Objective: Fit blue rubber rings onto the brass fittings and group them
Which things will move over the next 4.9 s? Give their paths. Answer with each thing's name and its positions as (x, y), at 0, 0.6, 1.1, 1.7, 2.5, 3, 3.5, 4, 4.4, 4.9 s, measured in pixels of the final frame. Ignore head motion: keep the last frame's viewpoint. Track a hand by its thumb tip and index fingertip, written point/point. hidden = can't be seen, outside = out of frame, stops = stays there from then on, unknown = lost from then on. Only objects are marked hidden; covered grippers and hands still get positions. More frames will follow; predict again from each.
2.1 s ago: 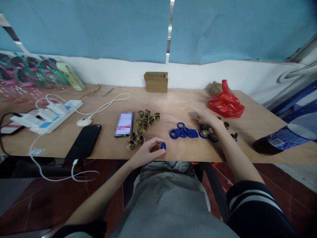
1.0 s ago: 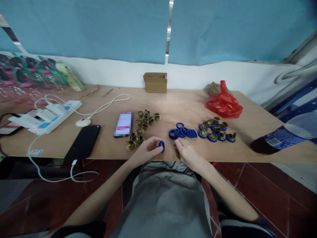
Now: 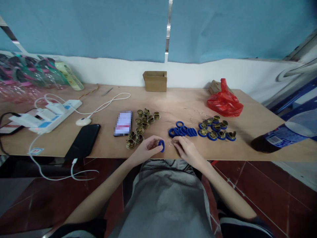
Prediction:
blue rubber ring: (161, 146) (161, 146) (154, 141) (140, 137) (159, 150) (159, 149) (159, 149) (160, 147) (161, 146) (166, 147)
brass fitting: (139, 138) (139, 138) (139, 138) (138, 137) (158, 150) (158, 148) (158, 147) (159, 146) (162, 147) (167, 147)
left hand: (164, 147)/(164, 143) (164, 150)/(163, 142) (157, 146)/(157, 136) (143, 139)/(142, 132) (163, 157)/(161, 148) (158, 152)/(157, 147) (159, 153)/(156, 148) (159, 152)/(160, 145) (163, 151)/(162, 143) (166, 153)/(166, 142)

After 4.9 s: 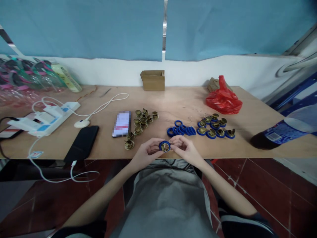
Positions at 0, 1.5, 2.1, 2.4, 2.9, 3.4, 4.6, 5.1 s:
left hand: (165, 152)/(165, 142) (163, 144)/(165, 141) (163, 147)/(165, 145) (160, 145)/(165, 143) (165, 151)/(164, 143) (166, 159)/(162, 142) stops
right hand: (170, 146)/(170, 142) (168, 149)/(170, 143) (169, 149)/(170, 146) (170, 148)/(169, 146) (169, 153)/(164, 147) (173, 145)/(175, 150) (165, 151)/(169, 154) (165, 157)/(169, 159)

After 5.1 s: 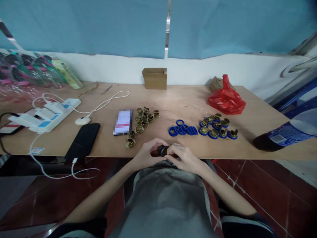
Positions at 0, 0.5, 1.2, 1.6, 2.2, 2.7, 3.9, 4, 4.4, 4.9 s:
blue rubber ring: (163, 151) (163, 153) (164, 151) (165, 152) (163, 143) (163, 142) (164, 135) (164, 135) (157, 134) (156, 134)
brass fitting: (163, 151) (163, 152) (165, 151) (165, 152) (161, 143) (162, 141) (164, 133) (163, 133) (156, 132) (156, 132)
left hand: (167, 160)/(167, 147) (167, 159)/(168, 151) (167, 159)/(168, 148) (168, 162)/(168, 146) (164, 148)/(166, 139) (163, 146)/(161, 136) (162, 147)/(166, 134) (162, 147)/(167, 135) (162, 147)/(162, 133) (165, 150)/(169, 145)
right hand: (166, 156)/(170, 159) (168, 158)/(168, 161) (166, 157)/(171, 154) (167, 151)/(175, 154) (174, 141)/(178, 144) (173, 142)/(177, 145) (176, 143)/(174, 143) (174, 144)/(171, 143) (169, 152)/(164, 145) (176, 151)/(171, 140)

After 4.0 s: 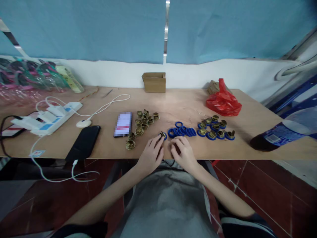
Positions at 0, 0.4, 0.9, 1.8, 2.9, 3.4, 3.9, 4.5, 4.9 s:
blue rubber ring: (163, 136) (156, 135) stops
brass fitting: (162, 135) (155, 134) stops
left hand: (161, 148)/(166, 136) (161, 148)/(161, 135) (164, 152)/(168, 146) (167, 155)/(169, 157) (165, 151)/(166, 154) stops
right hand: (173, 145)/(170, 144) (168, 153)/(163, 146) (175, 152)/(170, 142) (179, 149)/(171, 144) (173, 152)/(173, 158) (177, 148)/(178, 152) (194, 116)/(196, 112) (191, 121)/(190, 113) (191, 120)/(190, 113)

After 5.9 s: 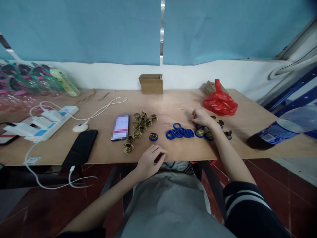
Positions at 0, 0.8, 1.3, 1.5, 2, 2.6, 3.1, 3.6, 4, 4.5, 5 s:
brass fitting: (148, 122) (148, 122) (148, 122) (148, 121) (150, 118) (165, 148) (169, 153) (169, 154) (169, 158) (167, 163) (166, 163)
left hand: (164, 154)/(167, 155) (163, 154)/(167, 156) (146, 123)/(148, 121) (149, 123)/(147, 121) (154, 121)/(155, 118) (167, 155)/(165, 142) (172, 163)/(171, 148) (170, 162)/(172, 149) (170, 168)/(175, 153) (166, 166)/(174, 158) (166, 164)/(173, 158)
right hand: (194, 121)/(191, 116) (190, 119)/(189, 115) (188, 121)/(186, 116) (188, 120)/(186, 117) (181, 117)/(184, 119) (179, 149)/(178, 156) (176, 149)/(178, 155) (174, 155)/(178, 158) (170, 165)/(176, 170) (167, 168)/(170, 174) (166, 169)/(168, 173)

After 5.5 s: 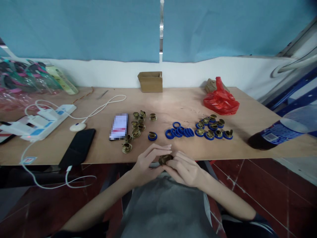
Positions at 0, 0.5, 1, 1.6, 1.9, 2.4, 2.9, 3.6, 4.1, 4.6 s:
brass fitting: (165, 159) (166, 159) (167, 162) (159, 153) (159, 152) (155, 151) (156, 145) (161, 149) (166, 151) (165, 150)
blue rubber ring: hidden hidden hidden hidden hidden hidden hidden (172, 125) (167, 151) (166, 151)
left hand: (167, 163)/(171, 153) (172, 166)/(173, 152) (173, 169)/(177, 154) (165, 156)/(161, 151) (162, 153)/(157, 152) (160, 154)/(155, 152) (160, 150)/(156, 143) (164, 155)/(163, 145) (168, 159)/(168, 146) (163, 153)/(167, 140)
right hand: (166, 167)/(164, 169) (169, 156)/(171, 152) (170, 159)/(172, 151) (173, 148)/(174, 147) (171, 151)/(171, 152) (189, 132)/(190, 134) (184, 134)/(181, 131) (171, 132)/(168, 121) (165, 158)/(167, 144) (165, 157)/(164, 147)

